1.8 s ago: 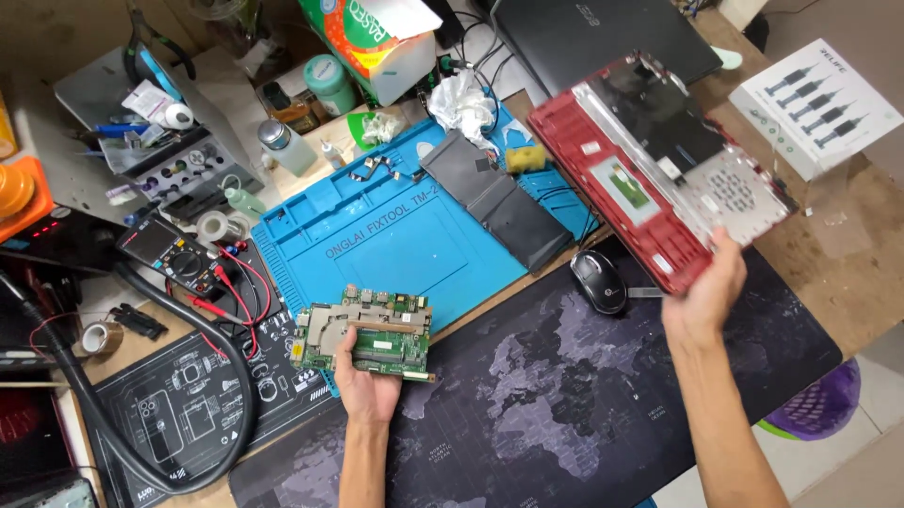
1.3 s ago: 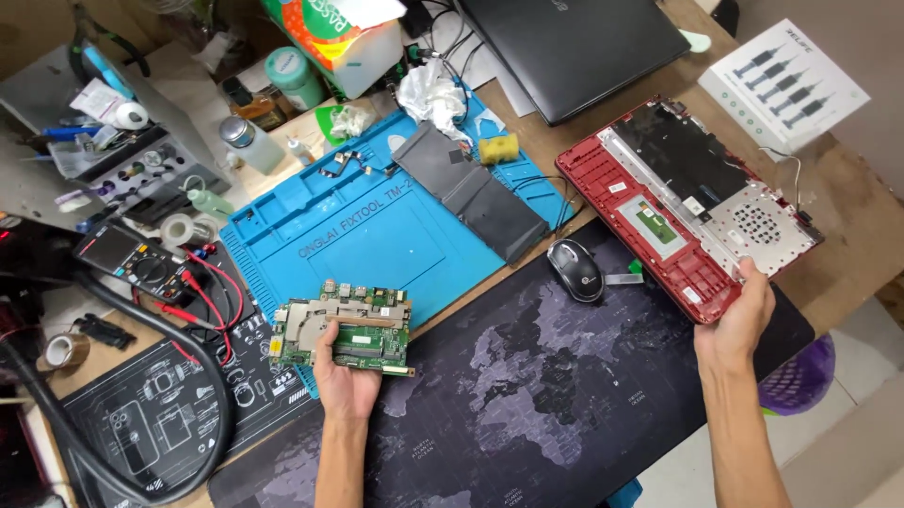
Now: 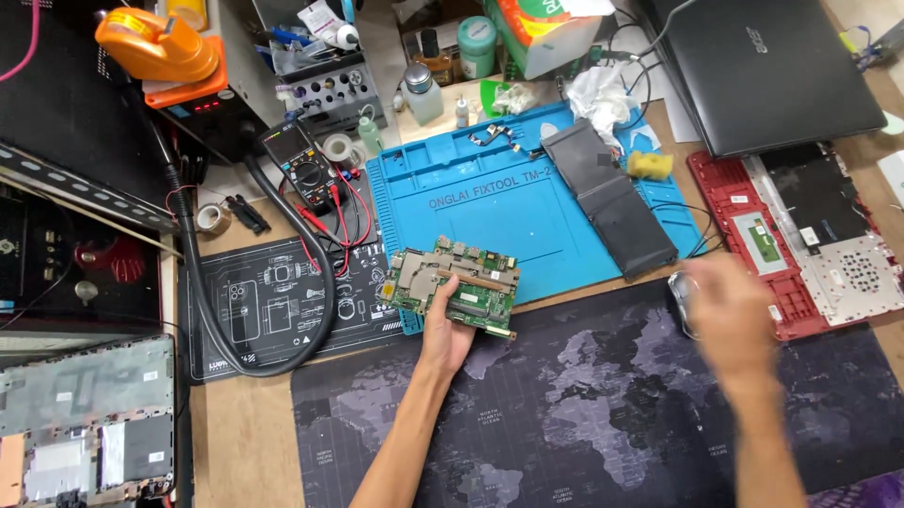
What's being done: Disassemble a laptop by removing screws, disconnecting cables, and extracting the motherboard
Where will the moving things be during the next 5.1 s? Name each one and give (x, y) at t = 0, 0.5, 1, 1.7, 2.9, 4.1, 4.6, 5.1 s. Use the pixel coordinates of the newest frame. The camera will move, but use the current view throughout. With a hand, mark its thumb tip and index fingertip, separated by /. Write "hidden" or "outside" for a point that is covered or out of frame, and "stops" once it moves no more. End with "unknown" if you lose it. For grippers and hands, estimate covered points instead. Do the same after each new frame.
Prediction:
dark blue precision screwdriver: hidden hidden hidden hidden hidden (290, 111) (457, 163) (543, 196)
left hand: (455, 278)/(466, 276) (440, 286)/(448, 273) (366, 271)/(372, 245) (395, 249)/(415, 242) (392, 251)/(407, 246) (390, 252)/(407, 248) (410, 258)/(418, 251) (444, 328)/(429, 274)
right hand: (695, 280)/(685, 267) (459, 323)/(464, 238) (472, 335)/(460, 253) (482, 317)/(479, 240) (447, 237)/(437, 225) (315, 149)/(271, 115) (458, 181)/(446, 135) (546, 180)/(545, 173)

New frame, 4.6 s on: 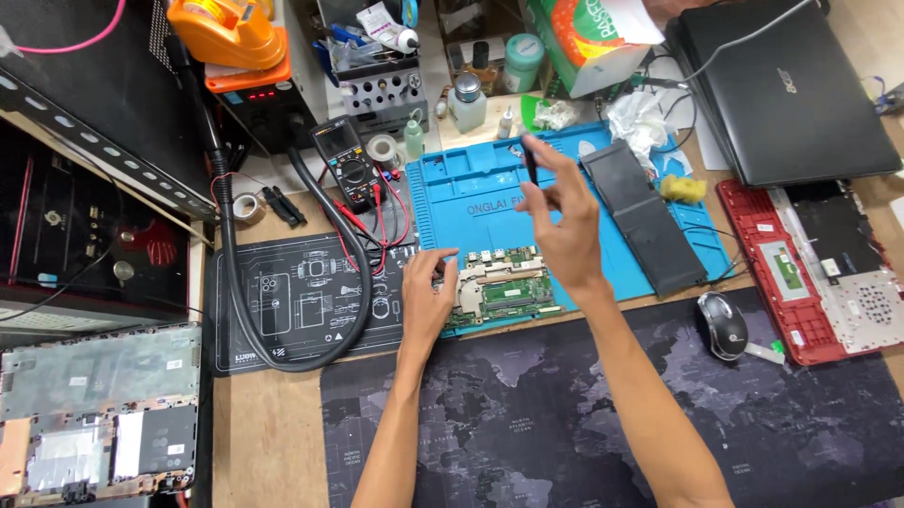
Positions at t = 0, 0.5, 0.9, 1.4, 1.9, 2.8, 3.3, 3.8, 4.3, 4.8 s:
dark blue precision screwdriver: (531, 169) (601, 207) (608, 206) (613, 201) (585, 212) (527, 245) (497, 241) (506, 241) (499, 238) (493, 243)
left hand: (454, 260)/(461, 254) (484, 331)/(473, 277) (484, 327)/(484, 280) (488, 312)/(485, 270) (487, 285)/(477, 257) (470, 278)/(477, 260) (483, 277)/(482, 269) stops
right hand: (528, 186)/(526, 141) (607, 193)/(605, 186) (615, 192)/(614, 190) (616, 193)/(635, 163) (580, 211)/(622, 185) (529, 247)/(549, 225) (481, 243)/(496, 219) (493, 234)/(516, 228) (492, 239)/(494, 229) (497, 245)/(504, 230)

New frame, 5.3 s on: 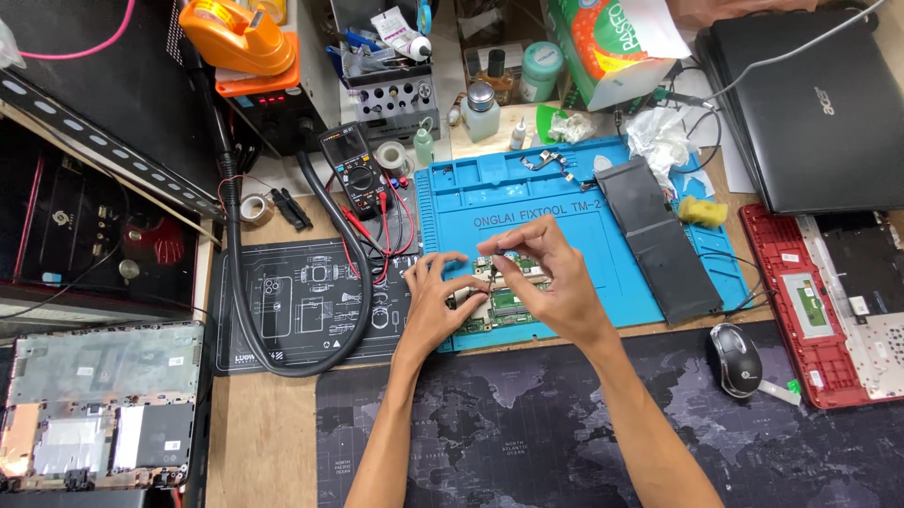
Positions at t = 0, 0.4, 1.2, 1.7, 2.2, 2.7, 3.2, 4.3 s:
dark blue precision screwdriver: (490, 264) (495, 261) (490, 262) (546, 221) (587, 255) (585, 250) (585, 248) (593, 235)
left hand: (488, 297)/(487, 293) (488, 296)/(487, 292) (489, 299)/(486, 294) (480, 289)/(476, 294) (456, 272)/(460, 280) (442, 213)/(441, 215) (429, 219)/(438, 204) (474, 277)/(471, 253)
right hand: (497, 265)/(504, 250) (489, 274)/(495, 249) (488, 273)/(488, 244) (538, 228)/(566, 189) (581, 228)/(579, 210) (581, 226)/(578, 209) (583, 225)/(581, 208) (599, 230)/(644, 201)

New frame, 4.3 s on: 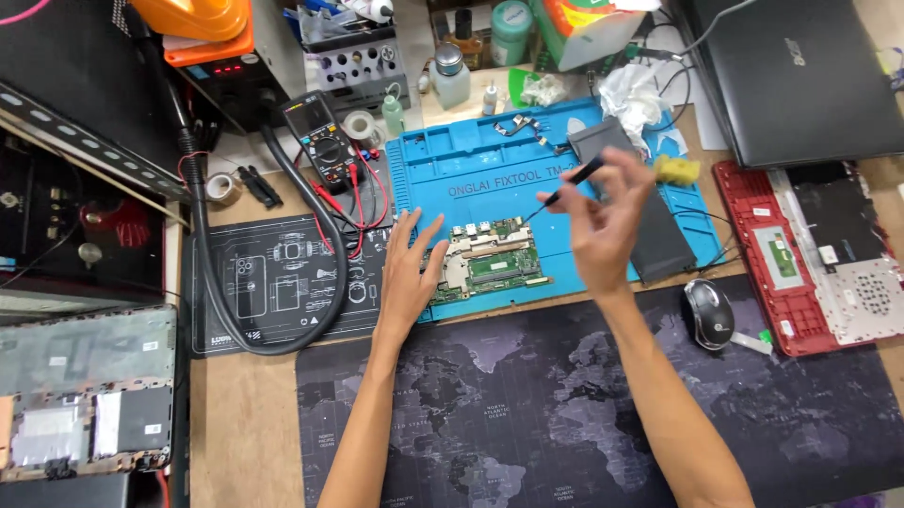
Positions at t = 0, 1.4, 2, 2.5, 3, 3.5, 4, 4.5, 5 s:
dark blue precision screwdriver: (561, 189) (487, 235) (500, 213) (506, 206) (513, 203) stops
right hand: (566, 184)/(609, 151) (490, 242)/(490, 228) (495, 216)/(510, 195) (505, 195)/(517, 186) (515, 199)/(527, 187) (508, 205)/(529, 190) (512, 201)/(527, 183) (523, 189)/(540, 176) (514, 200)/(536, 188)

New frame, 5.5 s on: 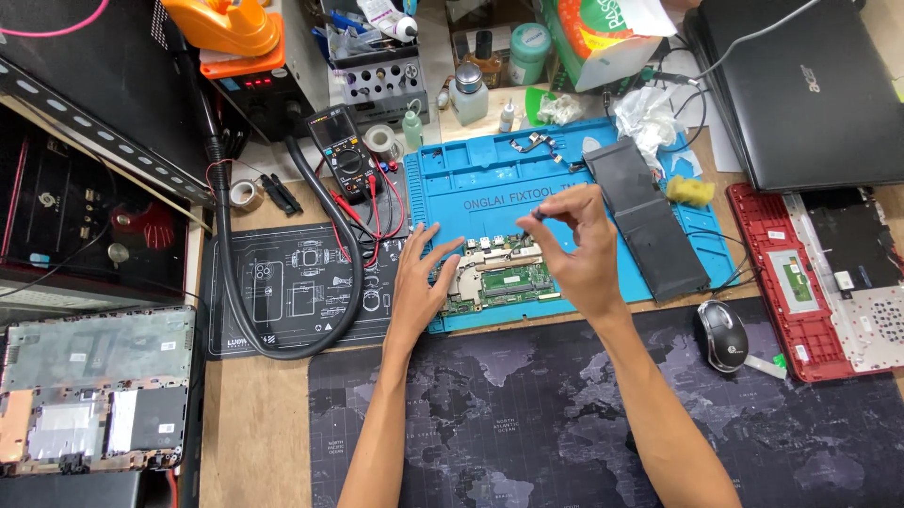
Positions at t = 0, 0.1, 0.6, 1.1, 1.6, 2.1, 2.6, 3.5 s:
dark blue precision screwdriver: (534, 222) (529, 221) (528, 224) (529, 221) (530, 222) (525, 215) (512, 222) (580, 223)
left hand: (457, 256)/(464, 239) (456, 256)/(463, 239) (455, 256)/(463, 239) (455, 256)/(463, 239) (456, 257)/(463, 238) (456, 258)/(462, 239) (460, 267)/(462, 260) (429, 250)/(434, 257)
right hand: (526, 221)/(546, 210) (535, 217)/(543, 207) (527, 221)/(544, 211) (528, 220)/(542, 205) (531, 219)/(545, 206) (523, 222)/(537, 201) (531, 213)/(558, 188) (574, 194)/(565, 180)

